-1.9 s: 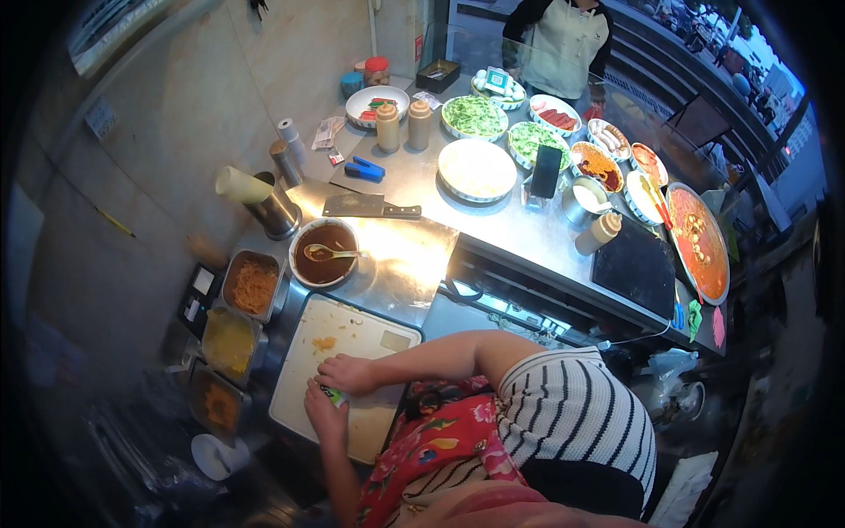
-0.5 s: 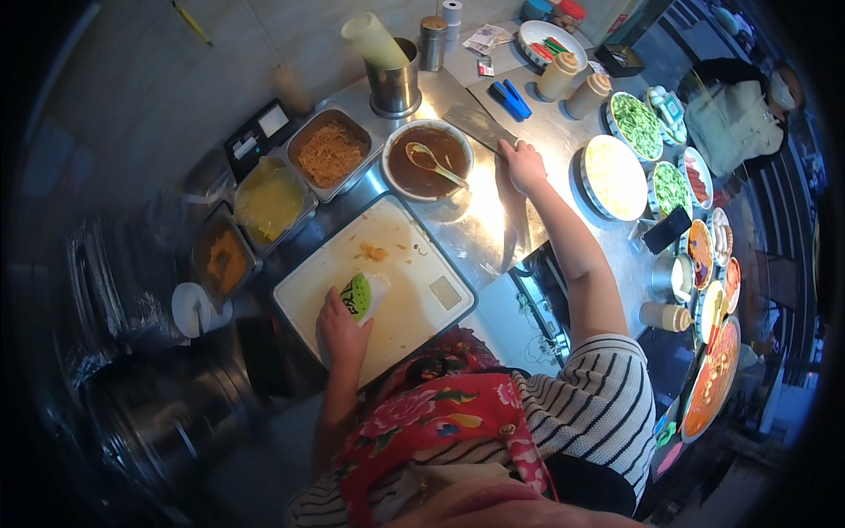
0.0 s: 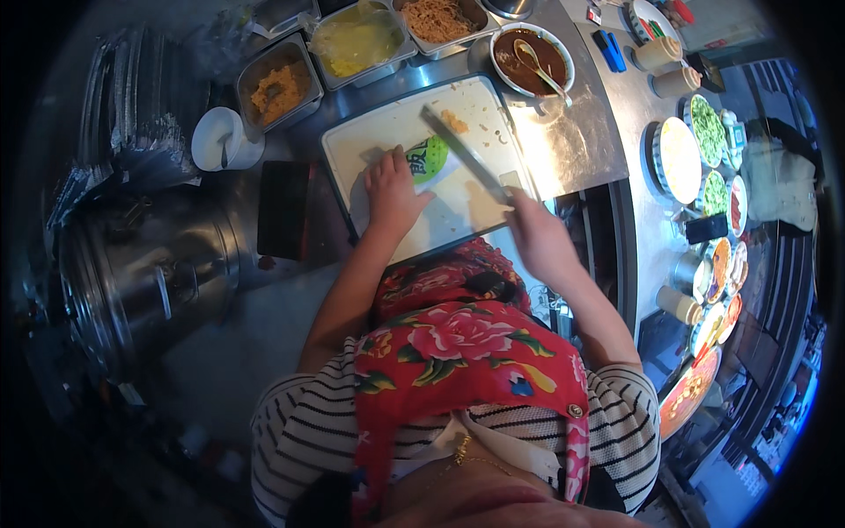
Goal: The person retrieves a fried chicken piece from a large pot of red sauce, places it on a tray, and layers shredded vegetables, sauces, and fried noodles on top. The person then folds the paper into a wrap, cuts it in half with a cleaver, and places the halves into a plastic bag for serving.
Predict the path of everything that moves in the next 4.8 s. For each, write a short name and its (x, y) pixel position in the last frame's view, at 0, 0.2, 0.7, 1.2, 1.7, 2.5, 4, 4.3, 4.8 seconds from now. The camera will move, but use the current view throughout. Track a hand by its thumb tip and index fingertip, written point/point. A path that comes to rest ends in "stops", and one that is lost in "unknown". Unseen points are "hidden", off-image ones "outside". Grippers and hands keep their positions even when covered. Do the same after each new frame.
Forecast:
wrap in green and white paper: (425, 161) (429, 158) (425, 155) (426, 158) (421, 154) (416, 151) (403, 173) stops
cleaver with black handle: (469, 158) (447, 181) (423, 167) (435, 178) (419, 165) (417, 166) (581, 122) (593, 144) (593, 144)
left hand: (427, 193)/(398, 147) (429, 189)/(403, 149) (429, 183)/(405, 154) (428, 188)/(408, 162) (422, 188)/(402, 160) (417, 186)/(397, 158) (403, 209)/(374, 153) (411, 206)/(372, 155) (389, 234)/(348, 202)
right hand: (517, 213)/(518, 192) (482, 234)/(486, 216) (468, 229)/(469, 214) (459, 223)/(466, 211) (451, 213)/(457, 204) (453, 214)/(455, 207) (587, 157)/(598, 150) outside unknown

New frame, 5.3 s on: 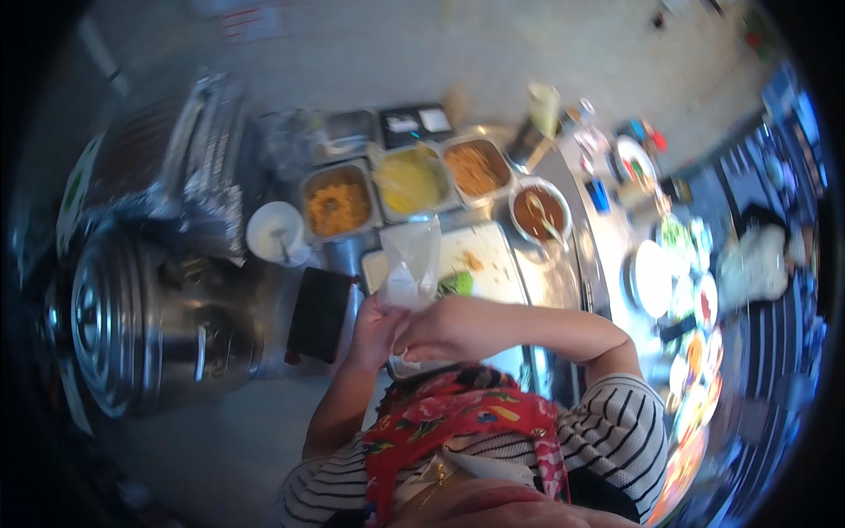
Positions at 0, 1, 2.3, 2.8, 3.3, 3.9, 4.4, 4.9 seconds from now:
wrap in green and white paper: (454, 285) (454, 285) (454, 285) (454, 285) (453, 289) (484, 299) (573, 278) (593, 275)
clear plastic bag: (409, 268) (552, 313) (566, 290) (566, 275) (577, 281) (577, 281) (577, 281) (591, 281)
left hand: (407, 307)/(412, 286) (522, 332)/(511, 334) (533, 297)/(538, 294) (537, 303)/(525, 279) (459, 320)/(450, 279) (476, 316)/(480, 282) (561, 295)/(568, 262) (541, 283)/(537, 275)
right hand: (426, 358)/(412, 344) (549, 312)/(544, 312) (592, 285)/(592, 271) (579, 299)/(578, 283) (513, 305)/(504, 281) (497, 305)/(487, 281) (581, 289)/(578, 262) (628, 276)/(626, 278)

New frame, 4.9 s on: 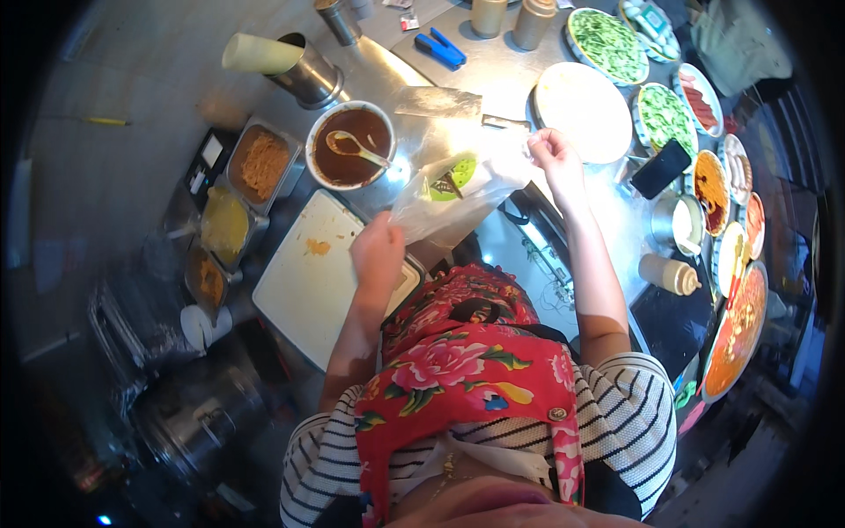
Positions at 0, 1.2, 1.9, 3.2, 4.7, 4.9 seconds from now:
wrap in green and white paper: (452, 181) hidden (629, 78) hidden hidden hidden
clear plastic bag: (456, 189) (439, 170) (640, 74) hidden hidden hidden
left hand: (396, 226)/(390, 217) (433, 196)/(423, 168) (640, 1)/(630, 2) (673, 199)/(682, 196) (323, 305)/(313, 295) (316, 308)/(306, 299)
right hand: (528, 139)/(527, 142) (455, 154)/(437, 106) (636, 134)/(652, 92) (570, 237)/(571, 225) (199, 284)/(196, 279) (281, 273)/(278, 265)

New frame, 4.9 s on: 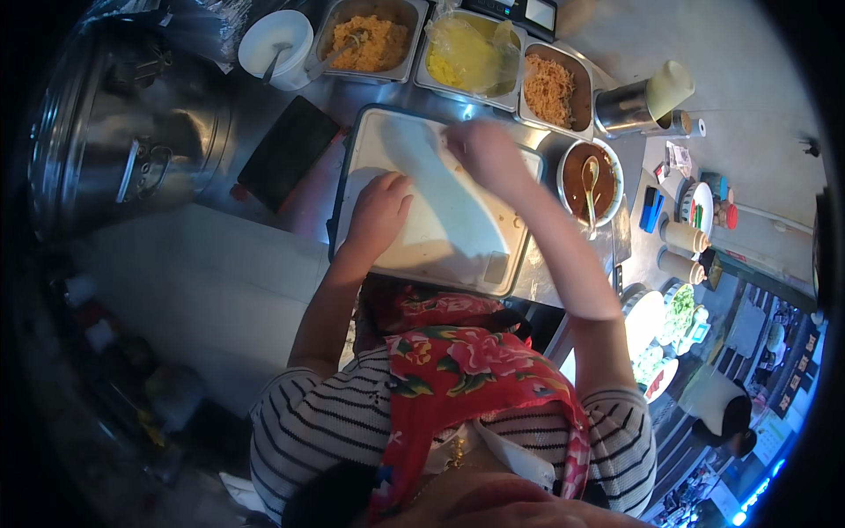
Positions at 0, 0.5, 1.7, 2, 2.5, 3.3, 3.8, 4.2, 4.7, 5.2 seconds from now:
left hand: (409, 199)/(410, 180) (429, 255)/(438, 229) (434, 320)/(448, 301) (250, 341)/(242, 316) (148, 338)/(143, 325) (159, 392)/(157, 390) (143, 405)/(142, 403) (107, 372)/(106, 371) (73, 302)/(74, 302) (70, 251)/(70, 255)
right hand: (448, 147)/(450, 136) (442, 98)/(431, 79) (422, 293)/(396, 263) (236, 304)/(221, 281) (159, 353)/(155, 354) (143, 329)/(145, 329) (142, 353)/(144, 352) (110, 319)/(111, 317) (142, 266)/(146, 263) (132, 215)/(137, 212)

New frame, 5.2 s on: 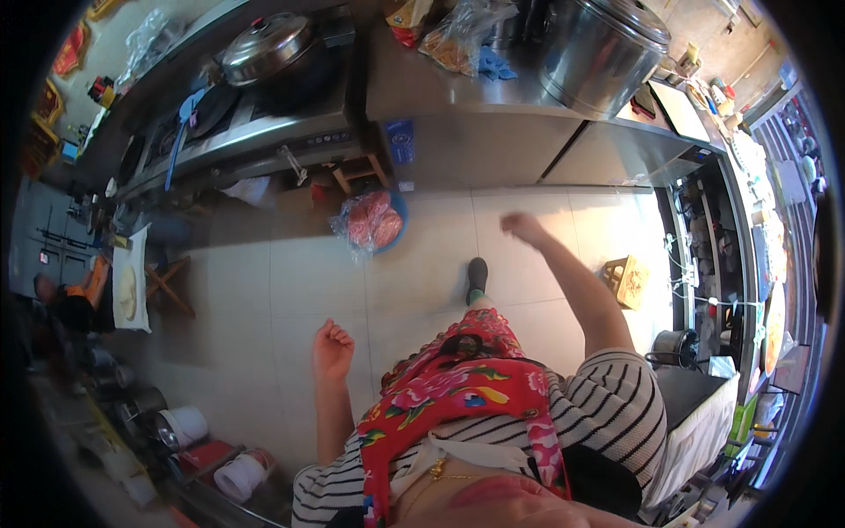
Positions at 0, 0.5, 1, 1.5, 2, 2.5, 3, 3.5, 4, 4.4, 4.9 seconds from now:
blue cleaning cloth: (495, 63) (486, 68) (539, 104) (662, 164) (690, 185) (729, 165) (726, 152) hidden hidden hidden hidden
white cutting board with dark rim: (680, 111) (680, 111) (680, 111) (680, 111) (680, 111) (674, 116) (695, 106) (702, 104) (686, 107) (669, 121) (701, 128)
left hand: (328, 321)/(327, 328) (382, 248)/(384, 251) (511, 137)/(509, 117) (627, 167)/(626, 170) (700, 175)/(698, 174) (664, 148)/(674, 142) (682, 132)/(689, 123) (686, 125)/(691, 118) (683, 140)/(687, 133) (672, 154)/(673, 148) (675, 163)/(674, 162)
right hand: (503, 223)/(501, 223) (496, 92)/(496, 91) (562, 120)/(561, 119) (686, 181)/(683, 177) (683, 190)/(686, 184) (718, 164)/(721, 165) (711, 143)/(712, 143) (652, 125)/(648, 116) (675, 150)/(674, 142) (695, 151)/(692, 142) (677, 154)/(672, 151)

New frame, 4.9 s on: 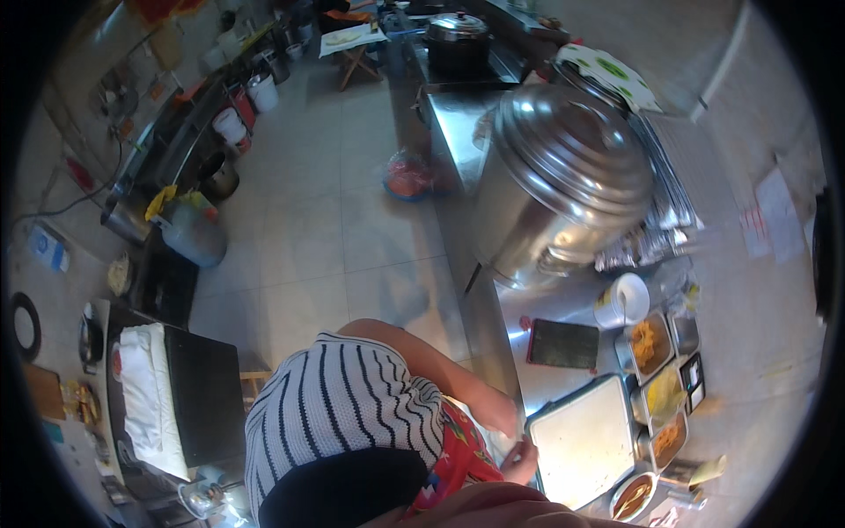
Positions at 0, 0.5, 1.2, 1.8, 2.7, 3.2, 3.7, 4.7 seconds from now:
left hand: (496, 430)/(501, 432) (389, 281)/(399, 277) (324, 157)/(329, 150) (341, 116)/(350, 113) (404, 341)/(410, 354) (532, 417)/(574, 413) (530, 429)/(566, 406) unknown
right hand: (519, 444)/(523, 436) (405, 288)/(406, 270) (359, 139)/(355, 139) (370, 134)/(375, 133) (350, 372)/(361, 373) (435, 497)/(445, 495) outside outside

